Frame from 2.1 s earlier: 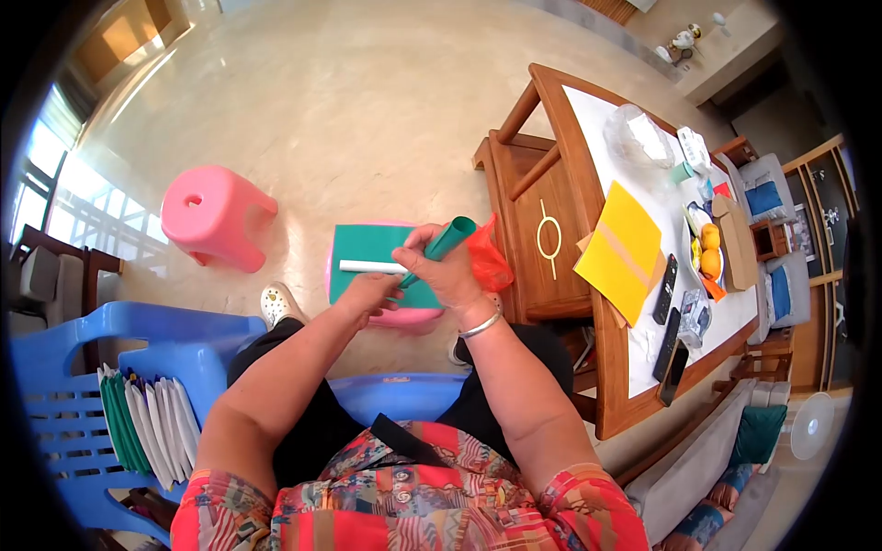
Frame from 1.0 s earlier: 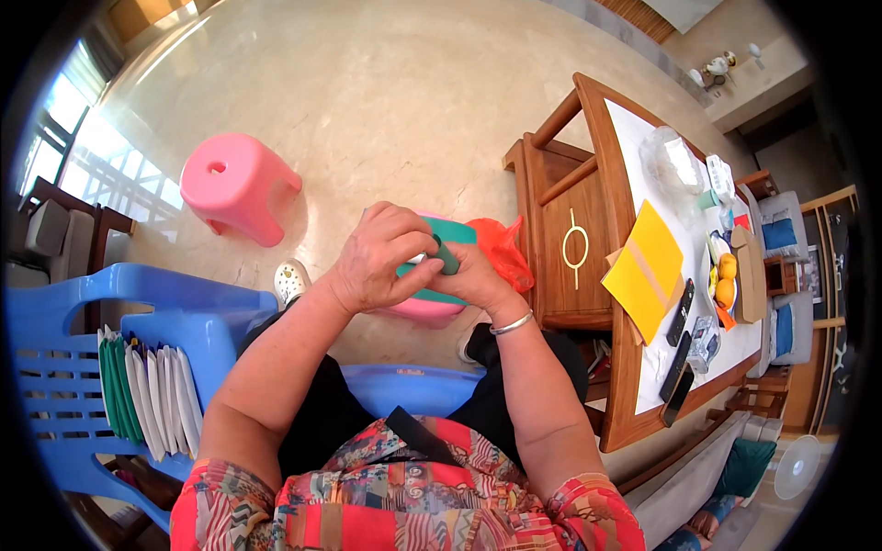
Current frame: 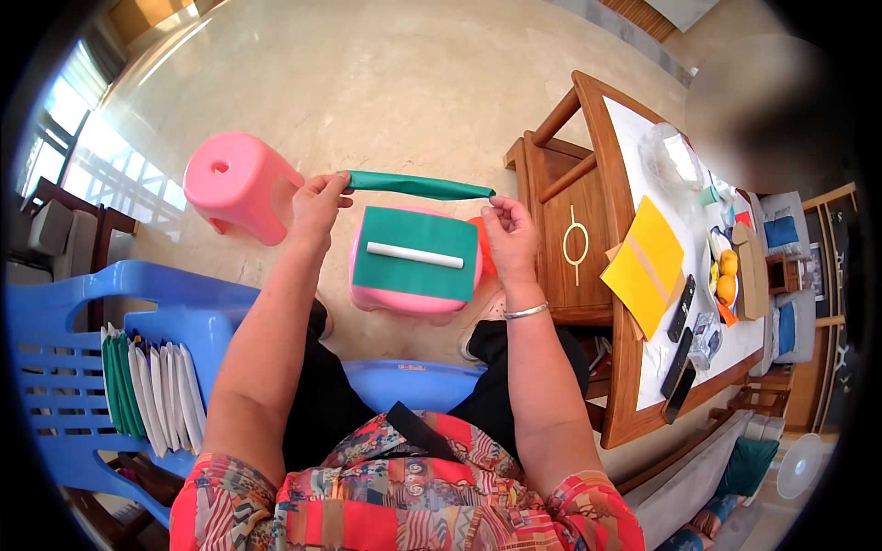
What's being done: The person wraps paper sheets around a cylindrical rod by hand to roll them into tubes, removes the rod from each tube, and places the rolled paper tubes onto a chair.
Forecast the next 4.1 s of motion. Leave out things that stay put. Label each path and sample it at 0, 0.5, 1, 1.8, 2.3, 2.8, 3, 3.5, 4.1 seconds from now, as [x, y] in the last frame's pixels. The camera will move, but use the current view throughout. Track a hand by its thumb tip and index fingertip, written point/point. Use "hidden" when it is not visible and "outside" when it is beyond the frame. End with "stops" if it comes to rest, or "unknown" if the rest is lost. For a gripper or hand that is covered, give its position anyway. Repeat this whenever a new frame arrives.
green paper tube: [419, 186] [416, 191] [362, 202] [189, 394] [213, 408] [192, 404] [185, 400] [185, 402] [197, 403]
left hand: [345, 172]/[348, 181] [345, 173]/[348, 178] [318, 184]/[319, 191] [187, 439]/[193, 439] [215, 456]/[223, 453] [215, 402]/[215, 391] [204, 397]/[203, 387] [206, 399]/[210, 393] [265, 269]/[271, 260]
right hand: [484, 209]/[490, 200] [484, 213]/[490, 208] [482, 214]/[490, 198] [450, 258]/[450, 252] [444, 268]/[445, 264] [445, 281]/[445, 275] [442, 281]/[443, 275] [443, 280]/[443, 274] [463, 280]/[469, 280]

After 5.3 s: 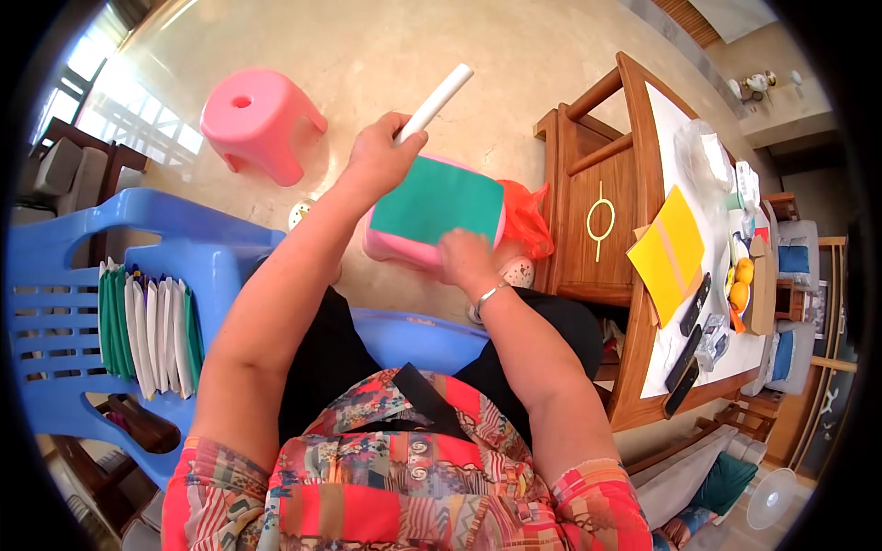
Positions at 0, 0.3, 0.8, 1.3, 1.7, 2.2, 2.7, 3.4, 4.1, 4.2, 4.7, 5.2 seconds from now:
white cylindrical rod: [431, 106] [399, 118] [412, 127] [406, 125] [406, 123] [405, 130] [421, 152] [427, 230] hidden hidden hidden hidden
left hand: [423, 134]/[413, 127] [386, 149]/[378, 138] [399, 152]/[393, 139] [392, 152]/[384, 139] [390, 148]/[379, 137] [384, 151]/[382, 143] [401, 171]/[399, 161] [402, 222]/[412, 217] [372, 197]/[379, 193] [384, 202]/[389, 198] [391, 218]/[400, 211] [396, 217]/[396, 219]
right hand: [444, 248]/[449, 250] [460, 223]/[467, 219] [683, 347]/[691, 350] [672, 355]/[674, 361] [685, 315]/[682, 319] [434, 262]/[443, 228] [443, 261]/[444, 259] [453, 240]/[455, 237] [455, 230]/[460, 224] [454, 229]/[460, 223] [454, 229]/[462, 227] [451, 247]/[459, 232]

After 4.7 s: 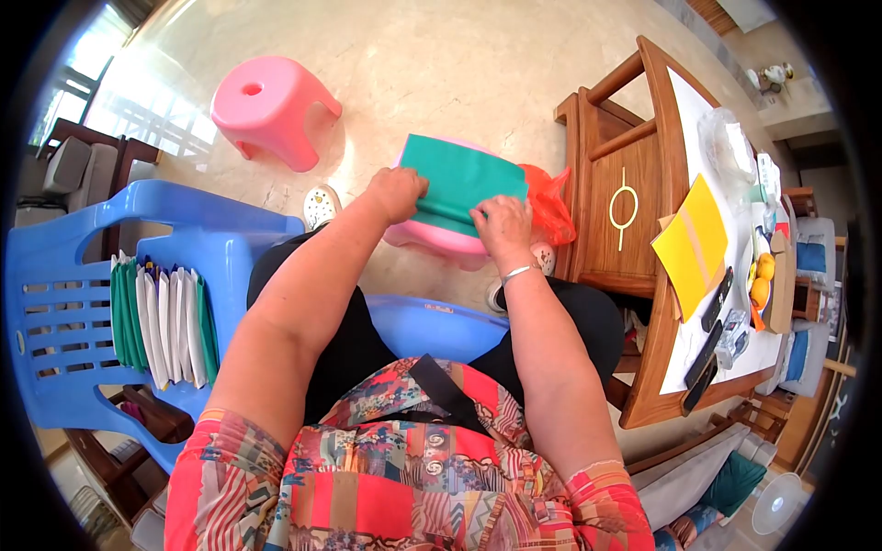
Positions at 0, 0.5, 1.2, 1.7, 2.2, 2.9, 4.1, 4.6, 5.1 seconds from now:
green paper sheet: [460, 186] [468, 181] [466, 180] [466, 179] [467, 180] [468, 180] [464, 191] [456, 205] [461, 189]
left hand: [409, 204]/[417, 196] [414, 202]/[414, 204] [418, 207]/[419, 202] [413, 213]/[416, 202] [416, 209]/[418, 197] [409, 203]/[408, 193] [403, 198]/[411, 189] [411, 154]/[405, 149] [418, 135]/[413, 134]
right hand: [474, 215]/[482, 213] [471, 233]/[479, 218] [467, 233]/[476, 219] [472, 231]/[480, 217] [469, 226]/[480, 215] [469, 222]/[478, 211] [480, 222]/[483, 206] [471, 210]/[470, 208] [476, 196]/[476, 182]

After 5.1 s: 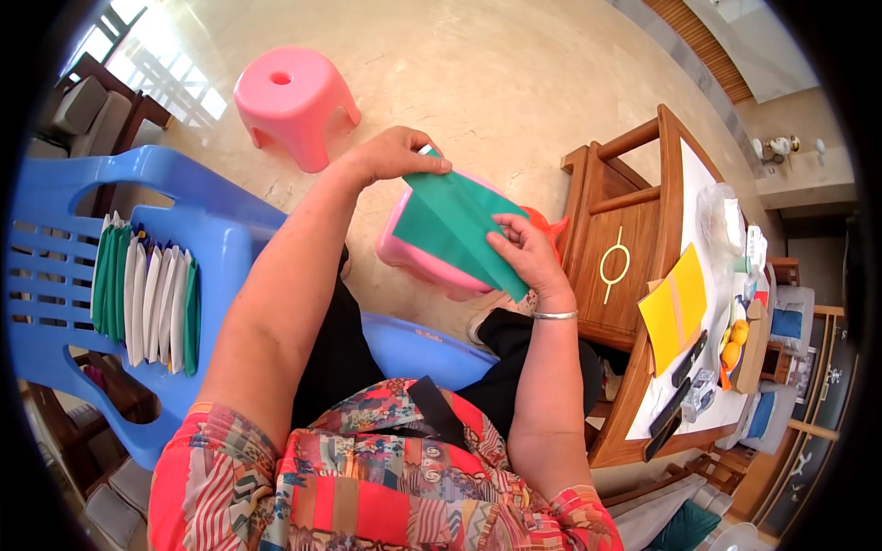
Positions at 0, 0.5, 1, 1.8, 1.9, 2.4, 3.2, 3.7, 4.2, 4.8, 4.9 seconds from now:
white cylindrical rod: [430, 153] [428, 142] [429, 129] [406, 108] [412, 114] [453, 149] [470, 178] [478, 193] [481, 174] [462, 222] [462, 222]
green paper sheet: [469, 223] [468, 214] [469, 202] [466, 176] [456, 183] [483, 226] [496, 218] [579, 223] [644, 258] [527, 212] [525, 212]
left hand: [448, 169]/[441, 165] [450, 153]/[440, 160] [450, 138]/[441, 148] [428, 111]/[421, 124] [433, 120]/[425, 132] [475, 165]/[462, 168] [489, 181]/[469, 195] [485, 173]/[485, 195] [428, 154]/[429, 166] [429, 194]/[426, 197] [430, 196]/[424, 195]
right hand: [489, 236]/[489, 222] [488, 232]/[492, 214] [485, 241]/[489, 220] [525, 251]/[534, 246] [550, 228]/[561, 229] [483, 225]/[484, 216] [489, 234]/[502, 218] [551, 212]/[552, 205] [637, 255]/[638, 244] [516, 222]/[530, 208] [514, 224]/[527, 210]

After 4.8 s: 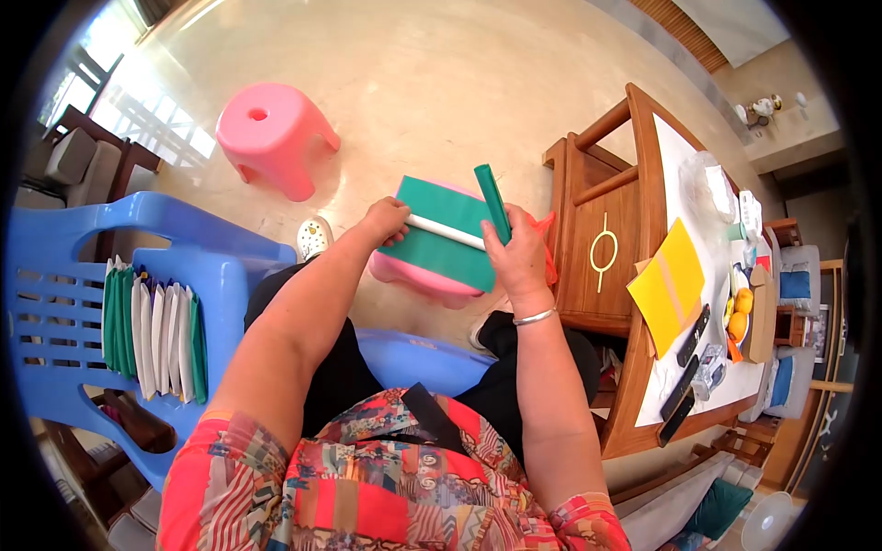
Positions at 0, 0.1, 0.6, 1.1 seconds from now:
green paper sheet: [496, 211] [495, 211] [475, 210] [475, 216]
left hand: [407, 207]/[405, 210] [408, 209]/[404, 209] [439, 159]/[441, 167] [457, 184]/[445, 194]
right hand: [486, 223]/[499, 207] [485, 225]/[497, 209] [474, 221]/[483, 202] [475, 230]/[482, 213]

